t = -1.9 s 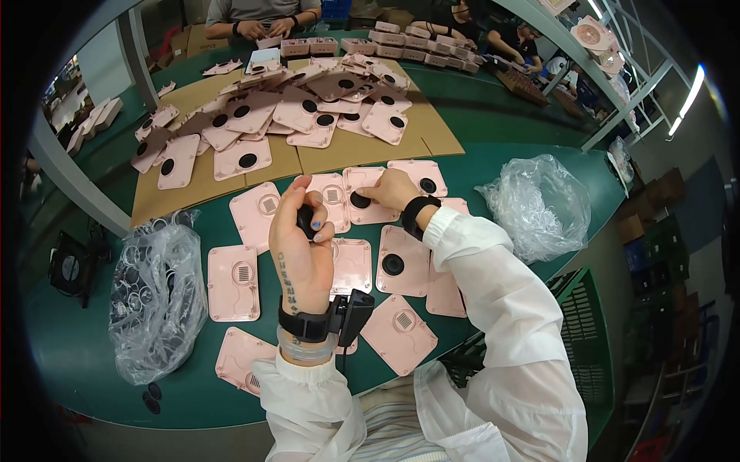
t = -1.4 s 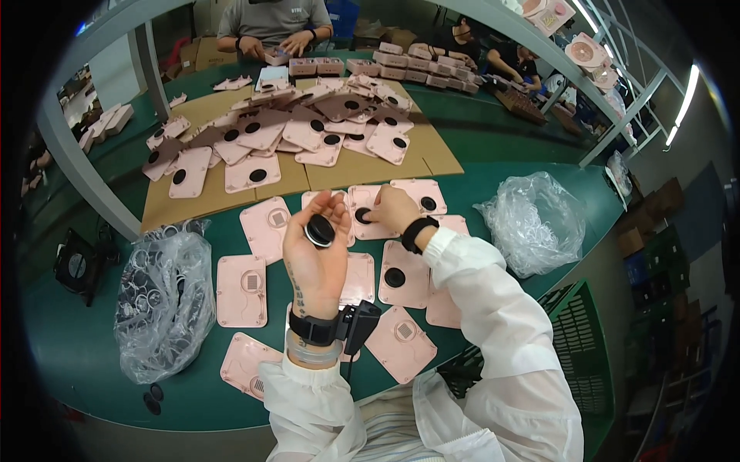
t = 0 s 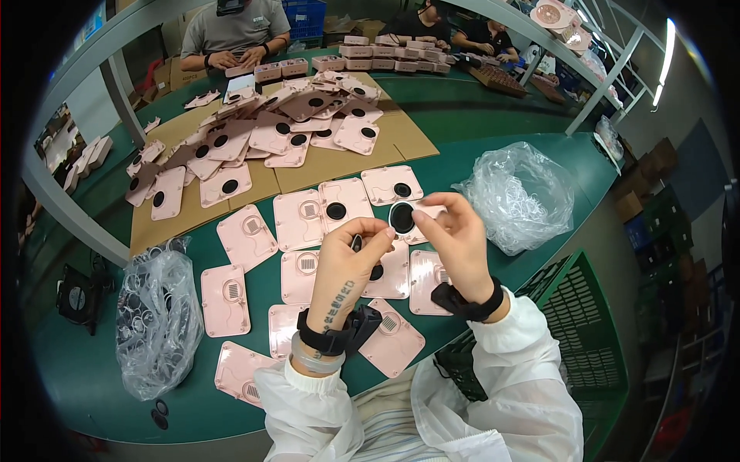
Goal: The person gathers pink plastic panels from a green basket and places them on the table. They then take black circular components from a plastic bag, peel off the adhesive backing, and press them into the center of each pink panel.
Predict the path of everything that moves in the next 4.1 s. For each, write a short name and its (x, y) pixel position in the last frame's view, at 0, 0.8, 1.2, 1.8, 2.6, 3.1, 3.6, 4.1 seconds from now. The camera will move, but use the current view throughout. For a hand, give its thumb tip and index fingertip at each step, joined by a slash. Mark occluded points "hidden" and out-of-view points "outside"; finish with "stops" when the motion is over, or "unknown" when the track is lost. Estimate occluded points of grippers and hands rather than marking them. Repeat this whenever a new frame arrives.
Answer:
black round disc: (401, 216) (403, 239) (405, 239) (407, 239) (412, 243) (409, 243) (408, 230) (390, 233)
black round disc: (357, 243) (367, 255) (375, 260) (382, 260) (393, 263) (383, 256) (370, 245) hidden
left hand: (392, 231)/(391, 231) (405, 254)/(403, 251) (404, 256)/(403, 251) (405, 255)/(403, 251) (413, 258)/(411, 251) (407, 253)/(403, 253) (398, 239)/(397, 242) (446, 276)/(434, 272)
right hand: (422, 217)/(422, 211) (421, 256)/(419, 247) (420, 255)/(420, 245) (422, 256)/(423, 245) (425, 255)/(424, 245) (424, 249)/(427, 227) (447, 245)/(452, 227) (409, 225)/(407, 216)

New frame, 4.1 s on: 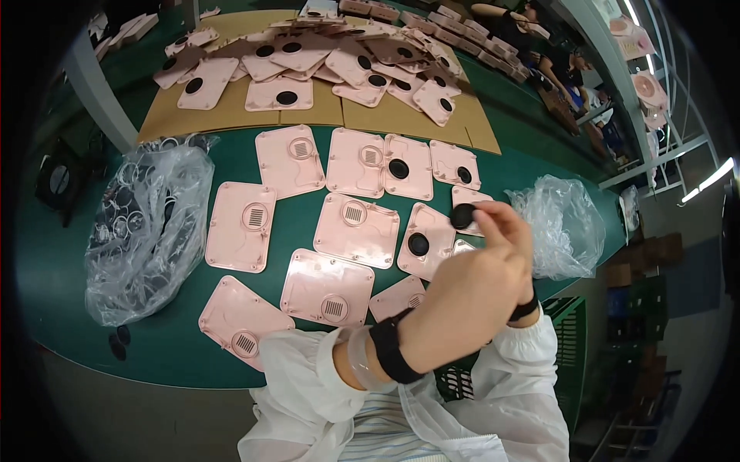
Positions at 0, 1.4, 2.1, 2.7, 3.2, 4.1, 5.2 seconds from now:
black round disc: (462, 216) (361, 211) stops
left hand: (520, 282)/(508, 274) (503, 294)/(507, 282) (500, 292)/(505, 279) (500, 292)/(506, 279) (505, 287)/(504, 280) (530, 286)/(513, 284) (493, 222)/(492, 220)
right hand: (482, 215)/(481, 205) (371, 209)/(375, 205) (369, 215)/(376, 205) (380, 219)/(373, 188) (387, 234)/(369, 201) (391, 244)/(372, 208) (511, 238)/(522, 220)

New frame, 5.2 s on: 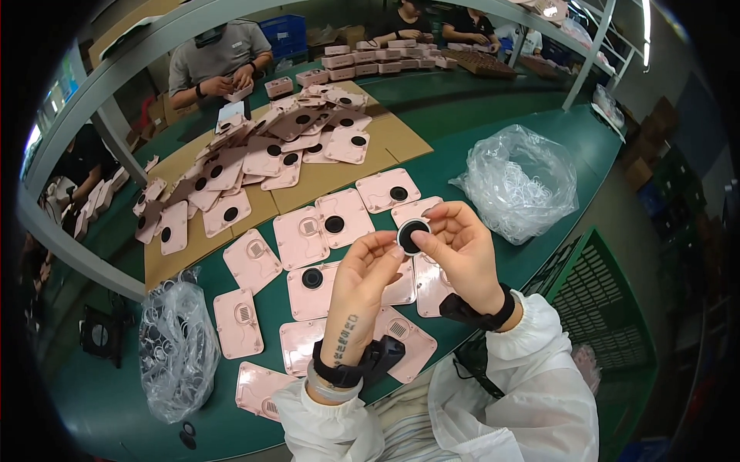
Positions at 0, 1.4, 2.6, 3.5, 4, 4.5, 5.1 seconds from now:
black round disc: (414, 237) (397, 248) (403, 246) (358, 204) (314, 213) (316, 222) (317, 223)
left hand: (379, 242)/(394, 235) (399, 263)/(399, 260) (403, 260)/(402, 257) (356, 229)/(365, 224) (353, 269)/(324, 252) stops
right hand: (416, 242)/(425, 217) (418, 260)/(414, 249) (422, 255)/(425, 232) (378, 205)/(377, 194) (318, 210)/(321, 205) (318, 219)/(321, 216) (320, 218)/(323, 216)

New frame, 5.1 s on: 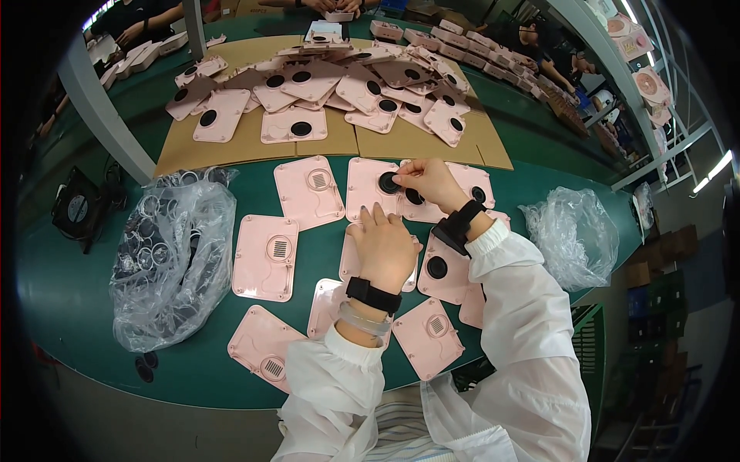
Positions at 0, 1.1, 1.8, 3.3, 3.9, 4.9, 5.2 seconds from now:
bunch of white backing rings: hidden hidden hidden hidden hidden (609, 359) (583, 368)
left hand: (413, 245)/(389, 216) (410, 239)/(388, 217) (416, 240)/(391, 215) (410, 239)/(388, 214) (402, 245)/(380, 220) (473, 262)/(462, 219) (304, 143)/(276, 97)
right hand: (396, 179)/(399, 179) (395, 190)/(400, 177) (399, 185)/(411, 175) (393, 191)/(409, 182) (476, 158)/(472, 158) (634, 343)/(633, 335) (572, 371)/(568, 363)

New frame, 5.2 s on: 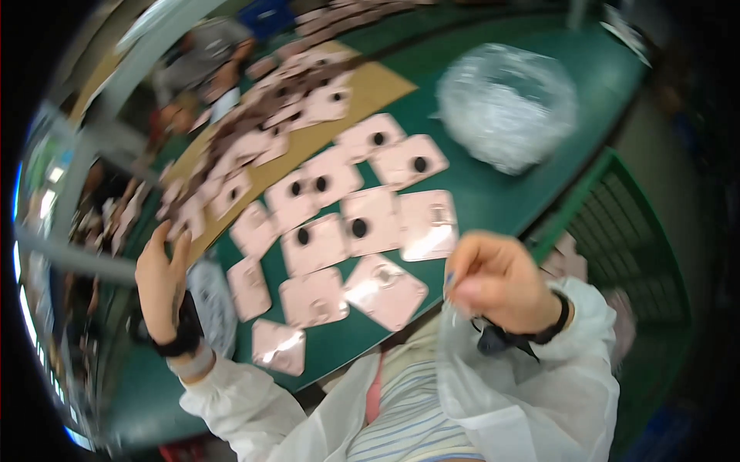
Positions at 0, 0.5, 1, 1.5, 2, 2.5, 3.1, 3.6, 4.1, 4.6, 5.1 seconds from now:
black round disc: hidden hidden hidden hidden hidden hidden hidden (310, 254) (318, 242) (327, 249) (326, 248)
bunch of black discs: hidden hidden hidden (213, 307) (213, 311) hidden hidden (279, 280) (301, 282) (311, 279) (310, 276)
bunch of white backing rings: (578, 254) (442, 318) (434, 308) (435, 301) (436, 298) (434, 296) (436, 301) hidden hidden hidden hidden
left hand: (183, 236)/(167, 223) (189, 338)/(189, 330) (195, 309)/(190, 310) (219, 313)/(209, 303) (219, 318)/(210, 306) (205, 309)/(199, 306) (193, 311)/(189, 311) (301, 266)/(292, 249) (316, 262)/(318, 253) (325, 261)/(331, 255) (326, 262)/(330, 259)
right hand: (462, 284)/(451, 276) (422, 286)/(417, 283) (418, 284)/(415, 282) (416, 275)/(416, 274) (416, 275)/(413, 273) (411, 279)/(410, 276) (414, 287)/(406, 283) (332, 255)/(333, 243) (336, 247)/(333, 236) (342, 259)/(336, 247) (341, 257)/(336, 247)

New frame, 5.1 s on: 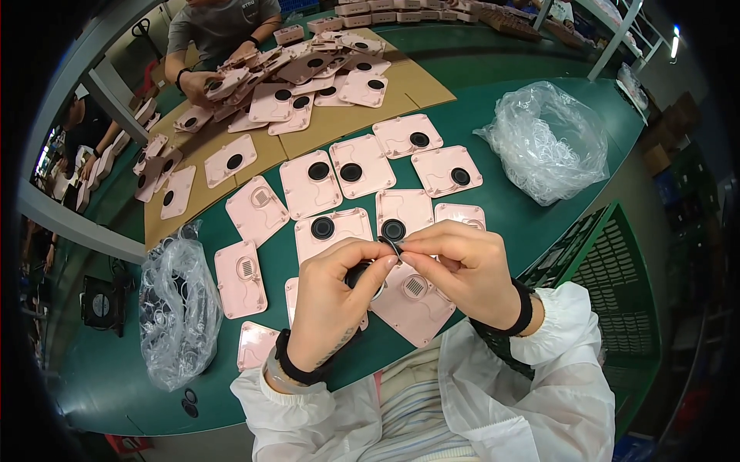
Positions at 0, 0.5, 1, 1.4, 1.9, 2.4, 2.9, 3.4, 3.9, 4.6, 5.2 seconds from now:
black round disc: (391, 246) (392, 247) (394, 244) (396, 240) (394, 235) (403, 239) (410, 229) (320, 184) (268, 263) (265, 273) (264, 275)
bunch of black discs: (361, 277) (364, 277) (365, 274) (372, 277) (379, 280) (373, 271) (380, 256) hidden hidden hidden hidden
left hand: (388, 263)/(389, 260) (391, 265)/(388, 261) (390, 265)/(387, 259) (393, 264)/(387, 260) (397, 264)/(390, 259) (395, 261)/(389, 255) (402, 248)/(404, 247) (279, 303)/(273, 263) (267, 325)/(270, 302) (264, 317)/(263, 319) (264, 330)/(268, 306)
right hand: (411, 260)/(409, 247) (413, 263)/(410, 252) (413, 263)/(410, 246) (419, 258)/(416, 243) (418, 263)/(421, 249) (428, 235)/(428, 211) (437, 244)/(433, 232) (337, 184)/(330, 173) (270, 256)/(273, 250) (266, 268)/(271, 261) (267, 276)/(268, 258)

